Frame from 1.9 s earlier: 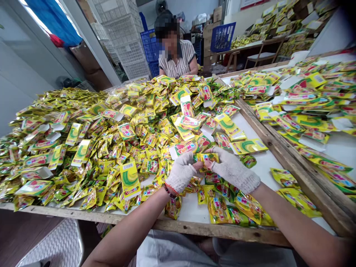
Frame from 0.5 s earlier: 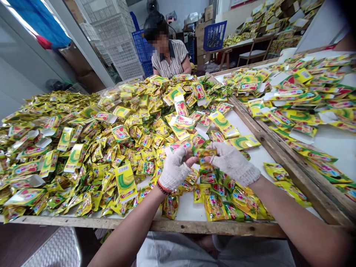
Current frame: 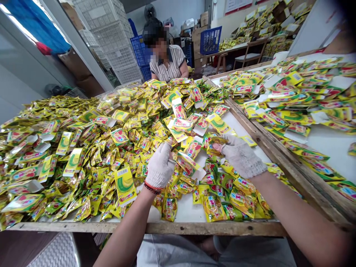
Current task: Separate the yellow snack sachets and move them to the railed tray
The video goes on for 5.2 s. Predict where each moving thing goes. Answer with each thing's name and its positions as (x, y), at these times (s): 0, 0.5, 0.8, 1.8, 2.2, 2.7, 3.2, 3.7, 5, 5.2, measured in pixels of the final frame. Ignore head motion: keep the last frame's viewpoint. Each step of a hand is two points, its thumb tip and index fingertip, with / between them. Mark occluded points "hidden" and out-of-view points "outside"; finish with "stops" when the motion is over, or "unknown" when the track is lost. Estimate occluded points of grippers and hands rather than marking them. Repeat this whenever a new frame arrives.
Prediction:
yellow snack sachet bunch: (216, 143) (219, 145) (212, 159) (210, 163) (207, 161) hidden hidden hidden hidden hidden
small yellow watermelon-print carton: (187, 165) (194, 155) (195, 166) (198, 169) (195, 166) (193, 164) (192, 164) (193, 159) hidden hidden
yellow-green snack sachet bunch: hidden hidden hidden hidden hidden hidden hidden hidden (196, 166) (203, 160)
left hand: (171, 154)/(174, 141) (190, 167)/(191, 149) (194, 174)/(195, 157) (200, 179)/(199, 157) (197, 177)/(196, 156) (192, 173)/(192, 155) (196, 171)/(191, 150) (189, 156)/(185, 152) (198, 164)/(195, 157) (200, 160)/(198, 156)
right hand: (213, 145)/(211, 140) (215, 146)/(214, 140) (211, 158)/(209, 154) (207, 160)/(209, 161) (206, 161)/(205, 157) (205, 158)/(205, 160) (197, 167)/(203, 170) (207, 151)/(211, 155) (199, 165)/(202, 158) (201, 160)/(200, 156)

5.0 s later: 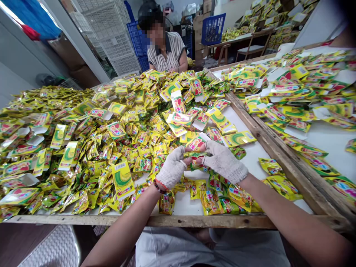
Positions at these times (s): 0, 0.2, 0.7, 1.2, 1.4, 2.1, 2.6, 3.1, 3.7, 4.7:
yellow-green snack sachet bunch: (195, 161) (201, 155) (227, 138) (209, 148) (210, 150) (204, 153) hidden hidden hidden hidden
small yellow watermelon-print carton: (196, 144) (196, 144) (197, 147) (197, 161) (198, 162) (198, 162) (193, 158) (191, 152) (188, 154) hidden
left hand: (196, 160)/(194, 152) (198, 155)/(197, 151) (197, 156)/(193, 143) (199, 170)/(195, 154) (198, 171)/(196, 153) (199, 173)/(196, 154) (192, 167)/(194, 150) (194, 158)/(183, 142) (186, 151)/(181, 144) (181, 149)/(177, 150)
right hand: (198, 160)/(200, 153) (199, 155)/(198, 151) (222, 135)/(223, 137) (206, 144)/(210, 145) (206, 146)/(209, 147) (203, 149)/(205, 149) (206, 158)/(203, 162) (200, 153)/(203, 157) (196, 155)/(200, 158) (193, 160)/(201, 163)

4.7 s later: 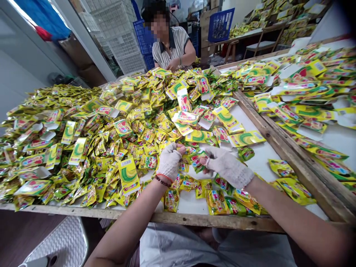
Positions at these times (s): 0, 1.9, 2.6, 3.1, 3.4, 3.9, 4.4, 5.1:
green snack sachet bunch: (195, 157) (204, 164) (218, 148) (217, 146) (211, 154) (208, 153) (206, 154) hidden
small yellow watermelon-print carton: hidden hidden (180, 168) (194, 155) (197, 162) (197, 160) stops
left hand: (187, 147)/(183, 149) (175, 171)/(180, 161) (182, 171)/(174, 158) (196, 163)/(193, 150) (200, 172)/(198, 154) (198, 168)/(196, 150) (198, 169)/(197, 150) (194, 166)/(194, 148)
right hand: (199, 158)/(207, 161) (203, 162)/(202, 158) (214, 145)/(214, 148) (214, 142)/(214, 142) (207, 152)/(209, 152) (207, 151)/(205, 146) (206, 151)/(212, 159) (207, 154)/(208, 157)

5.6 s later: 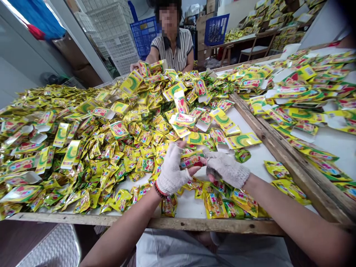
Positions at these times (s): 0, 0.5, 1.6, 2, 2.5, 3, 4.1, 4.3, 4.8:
green and yellow snack sachet bunch: hidden hidden (208, 158) (211, 152) (197, 162) (200, 155) (217, 144) (212, 151) (210, 152)
left hand: (196, 168)/(187, 144) (194, 160)/(188, 149) (184, 164)/(178, 160) (181, 167)/(180, 165) (192, 157)/(186, 161) (197, 154)/(191, 158) (194, 168)/(192, 152) (196, 170)/(192, 152) (196, 171)/(192, 156)
right hand: (199, 160)/(203, 166) (203, 159)/(212, 163) (206, 159)/(211, 157) (209, 153)/(208, 152) (197, 160)/(196, 160) (201, 154)/(200, 154) (211, 143)/(212, 142) (210, 146)/(210, 148) (209, 147)/(210, 149)

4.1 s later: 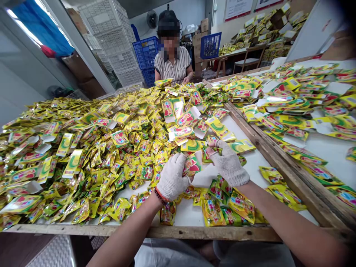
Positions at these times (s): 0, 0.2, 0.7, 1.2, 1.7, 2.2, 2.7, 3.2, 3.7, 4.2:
green and yellow snack sachet bunch: (212, 151) (208, 157) (206, 159) (204, 160) hidden hidden hidden hidden hidden hidden
small yellow watermelon-print carton: (192, 165) (191, 165) (192, 166) (196, 171) (195, 167) (195, 167) (194, 167) (189, 162) (316, 62) hidden
left hand: (192, 175)/(189, 158) (194, 176)/(189, 159) (194, 177)/(189, 163) (199, 182)/(195, 162) (193, 176)/(191, 160) (193, 177)/(191, 160) (196, 177)/(188, 154) (189, 163)/(183, 159) (194, 182)/(192, 173) (187, 171)/(181, 165)
right hand: (206, 149)/(208, 149) (205, 153)/(207, 155) (205, 153)/(206, 155) (202, 157)/(204, 161) (204, 158)/(206, 160) (204, 159)/(205, 165) (196, 168)/(204, 173) (197, 163)/(207, 171) (273, 120)/(257, 121) (229, 190)/(217, 179)

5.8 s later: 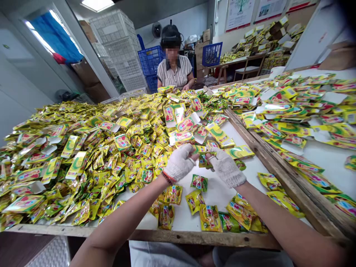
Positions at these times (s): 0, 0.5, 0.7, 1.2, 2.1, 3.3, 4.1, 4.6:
yellow snack sachet bunch: (206, 159) (220, 150) (220, 148) (216, 156) (209, 165) hidden hidden hidden
small yellow watermelon-print carton: (182, 137) (199, 170) (202, 177) (194, 169) (193, 171) (194, 173) (187, 168) (185, 171)
left hand: (199, 154)/(197, 153) (190, 157)/(191, 149) (197, 170)/(213, 168) (196, 179)/(190, 166) (194, 181)/(191, 164) (190, 178)/(193, 164) (188, 168)/(182, 163) (188, 168)/(181, 165)
right hand: (206, 154)/(204, 153) (217, 145)/(216, 146) (221, 143)/(222, 146) (215, 149)/(214, 153) (207, 166)/(205, 161) (198, 180)/(200, 182) (200, 167)/(197, 167) (196, 171)/(197, 176)

